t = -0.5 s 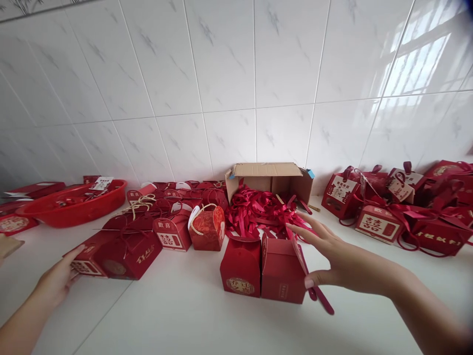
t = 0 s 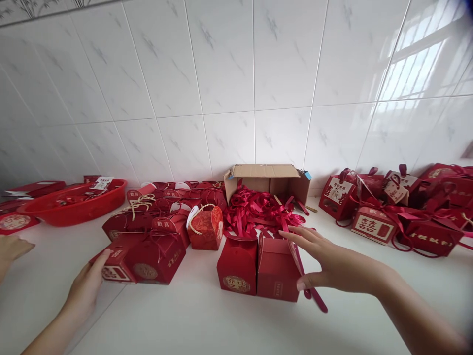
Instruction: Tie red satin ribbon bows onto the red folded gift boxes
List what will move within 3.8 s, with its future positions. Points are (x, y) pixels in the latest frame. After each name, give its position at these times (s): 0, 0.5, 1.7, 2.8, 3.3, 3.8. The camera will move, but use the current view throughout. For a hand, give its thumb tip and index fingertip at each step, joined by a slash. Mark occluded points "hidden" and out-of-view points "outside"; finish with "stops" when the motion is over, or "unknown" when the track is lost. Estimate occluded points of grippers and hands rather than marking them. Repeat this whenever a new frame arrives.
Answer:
red gift box with open flaps: (279, 269) (279, 269) (294, 274) (349, 265) stops
dark red gift box with gold emblem: (238, 265) (238, 265) (250, 264) (310, 252) (309, 250) (303, 251)
dark red gift box with gold emblem: hidden hidden (214, 261) (272, 250) stops
red gift box with cream label: hidden hidden (180, 256) (239, 256) (245, 245) (236, 252)
right hand: (297, 288)/(282, 233) (299, 290)/(282, 234) (294, 293)/(272, 243) (303, 241)/(300, 212) (308, 218)/(300, 224) (295, 264)/(291, 251)

